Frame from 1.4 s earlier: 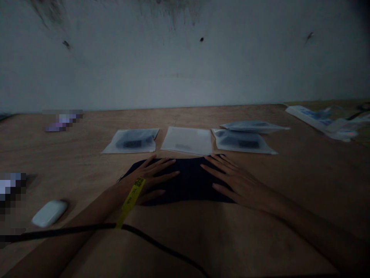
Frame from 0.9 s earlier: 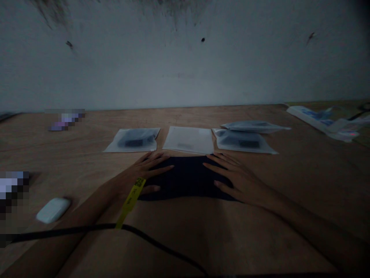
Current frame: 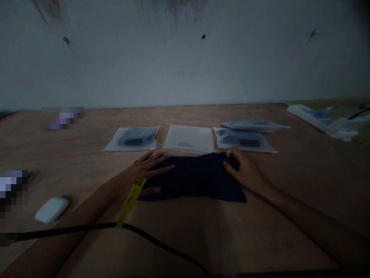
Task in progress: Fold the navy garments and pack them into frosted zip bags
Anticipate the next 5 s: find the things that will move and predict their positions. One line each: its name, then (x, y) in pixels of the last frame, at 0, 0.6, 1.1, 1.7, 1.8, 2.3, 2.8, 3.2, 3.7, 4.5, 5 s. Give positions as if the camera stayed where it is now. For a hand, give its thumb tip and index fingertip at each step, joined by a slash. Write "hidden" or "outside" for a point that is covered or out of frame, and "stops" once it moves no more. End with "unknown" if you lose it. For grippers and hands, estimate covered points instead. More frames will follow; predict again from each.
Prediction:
navy garment: (191, 177) (200, 178) (198, 182) (174, 194) (172, 194) (181, 187) (186, 186) (195, 181) (183, 192) (188, 176) (185, 179)
left hand: (162, 189)/(173, 167) (160, 186)/(172, 166) (158, 181)/(168, 150) (162, 185)/(163, 145) (164, 186)/(165, 147) (168, 190)/(181, 178) (168, 197)/(181, 177) (169, 197)/(181, 182) (170, 192)/(183, 173) (169, 193)/(183, 172) (167, 177)/(176, 157)
right hand: (224, 162)/(226, 158) (240, 154)/(226, 146) (229, 159)/(220, 144) (164, 164)/(162, 155) (164, 170)/(157, 160) (204, 190)/(191, 179) (200, 187)/(203, 168) (210, 167)/(212, 149) (207, 208)/(199, 203) (196, 208)/(193, 179) (205, 189)/(191, 185)

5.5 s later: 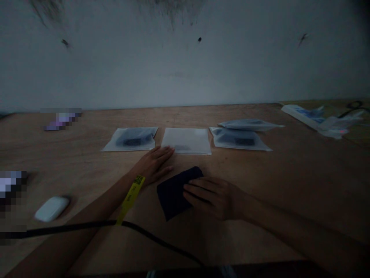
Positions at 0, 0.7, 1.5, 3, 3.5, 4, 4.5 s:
navy garment: (178, 192) (176, 200) (178, 197) (195, 165) (192, 162) (186, 160) (184, 158)
frosted zip bag: (186, 141) (182, 154) (188, 159) (192, 159) (191, 160) (186, 161) (183, 160)
left hand: (172, 168)/(175, 152) (164, 169)/(173, 163) (172, 179)/(183, 169) (181, 189)/(194, 183) (179, 192)/(193, 177) (175, 189)/(175, 184) (178, 185)/(185, 173)
right hand: (197, 201)/(185, 197) (199, 214)/(184, 201) (202, 191)/(189, 185) (204, 177)/(194, 173) (193, 190)/(187, 179) (198, 189)/(191, 180) (204, 175)/(201, 169)

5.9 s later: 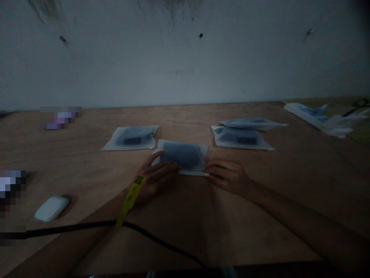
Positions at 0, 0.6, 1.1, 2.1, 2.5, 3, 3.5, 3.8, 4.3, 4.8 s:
navy garment: (181, 157) (178, 158) (179, 158) (184, 161) (186, 161) (190, 158) (188, 161) (192, 159) (206, 148) (234, 127)
frosted zip bag: (180, 158) (176, 161) (176, 161) (182, 165) (186, 164) (190, 160) (189, 162) (193, 163) (206, 151) (234, 131)
left hand: (173, 176)/(181, 174) (187, 189)/(193, 188) (187, 187)/(191, 189) (183, 185)/(181, 187) (173, 185)/(172, 187) (164, 177)/(164, 177) (175, 192)/(181, 191) (181, 196)/(182, 192) (176, 187)/(188, 177) (179, 192)/(192, 175)
right hand: (208, 175)/(206, 175) (201, 183)/(198, 183) (202, 189)/(198, 189) (212, 189)/(215, 194) (217, 185)/(221, 191) (219, 179)/(225, 185) (207, 173)/(193, 164) (212, 170)/(197, 164) (231, 153)/(224, 145) (246, 140)/(234, 131)

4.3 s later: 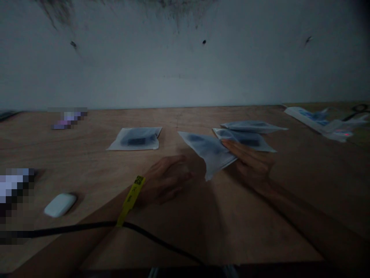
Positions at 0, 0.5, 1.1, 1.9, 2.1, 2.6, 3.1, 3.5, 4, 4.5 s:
navy garment: (209, 149) (235, 130) (244, 130) (244, 130) (244, 130) (244, 130) hidden hidden hidden hidden
frosted zip bag: (209, 152) (235, 133) (245, 133) stops
frosted zip bag with white label: (136, 138) (136, 138) (136, 138) (136, 138) (136, 138) (136, 138) (160, 150) (180, 158) (181, 159) (183, 160)
navy garment: (138, 138) (138, 138) (138, 138) (138, 138) (138, 138) (138, 138) (162, 149) (182, 156) (183, 158) (186, 159)
left hand: (179, 187)/(191, 177) (182, 191)/(194, 175) (183, 192)/(194, 174) (181, 186)/(191, 167) (168, 160)/(170, 143) (154, 149)/(148, 133) (177, 172)/(176, 146) (179, 175)/(190, 166) (177, 175)/(191, 170) (180, 178)/(194, 173)
right hand: (232, 155)/(226, 147) (248, 142)/(236, 134) (221, 160)/(211, 146) (203, 181)/(194, 165) (203, 181)/(194, 165) (203, 180)/(194, 166) (203, 179)/(196, 161) (204, 180)/(201, 162) (208, 175)/(207, 176) (206, 176)/(206, 175)

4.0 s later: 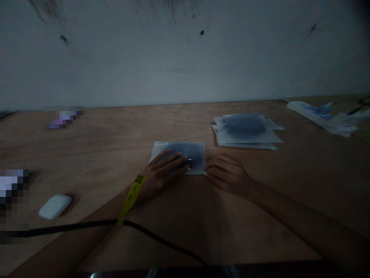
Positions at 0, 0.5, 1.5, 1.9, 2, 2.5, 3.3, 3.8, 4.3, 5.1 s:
frosted zip bag with white label: (179, 158) (181, 158) (178, 161) (181, 162) (184, 162) (188, 159) (188, 159) (189, 158) (189, 158) (193, 157)
navy garment: (181, 156) (183, 158) (182, 159) (185, 160) (187, 159) (189, 158) (189, 157) (189, 157) (192, 160) (199, 177)
left hand: (175, 174)/(189, 168) (178, 177)/(193, 171) (183, 182)/(185, 182) (184, 182)/(185, 183) (183, 181)/(183, 182) (166, 180)/(166, 180) (169, 178)/(167, 177) (175, 174)/(174, 174) (175, 169)/(173, 171) (177, 178)/(187, 161)
right hand: (207, 173)/(206, 174) (205, 175)/(205, 173) (205, 182)/(208, 186) (209, 184)/(213, 188) (211, 182)/(216, 187) (219, 167)/(223, 174) (218, 172)/(218, 169) (209, 204)/(193, 191) (202, 186)/(196, 175) (208, 195)/(203, 195)

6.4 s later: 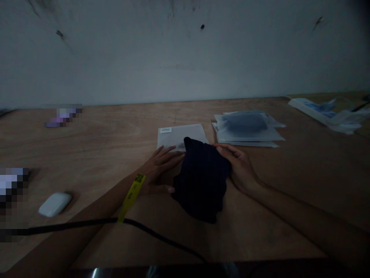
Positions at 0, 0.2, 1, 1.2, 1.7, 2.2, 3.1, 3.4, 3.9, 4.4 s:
navy garment: (202, 179) (199, 179) (191, 184) (189, 179) (181, 165) (181, 163) (178, 169) (181, 197) (180, 191) (181, 191)
left hand: (176, 191)/(185, 157) (177, 185)/(184, 155) (168, 184)/(184, 154) (157, 180)/(181, 154) (143, 159)/(160, 142) (150, 156)/(151, 151) (110, 173)/(131, 168) (126, 172)/(156, 163) (169, 187)/(178, 160) (171, 201)/(185, 168)
right hand: (217, 149)/(213, 145) (213, 156)/(213, 142) (216, 165)/(213, 146) (223, 160)/(222, 138) (222, 154)/(226, 154) (217, 154)/(213, 143) (235, 173)/(228, 166) (239, 181)/(220, 182) (211, 194)/(202, 161) (206, 190)/(199, 160)

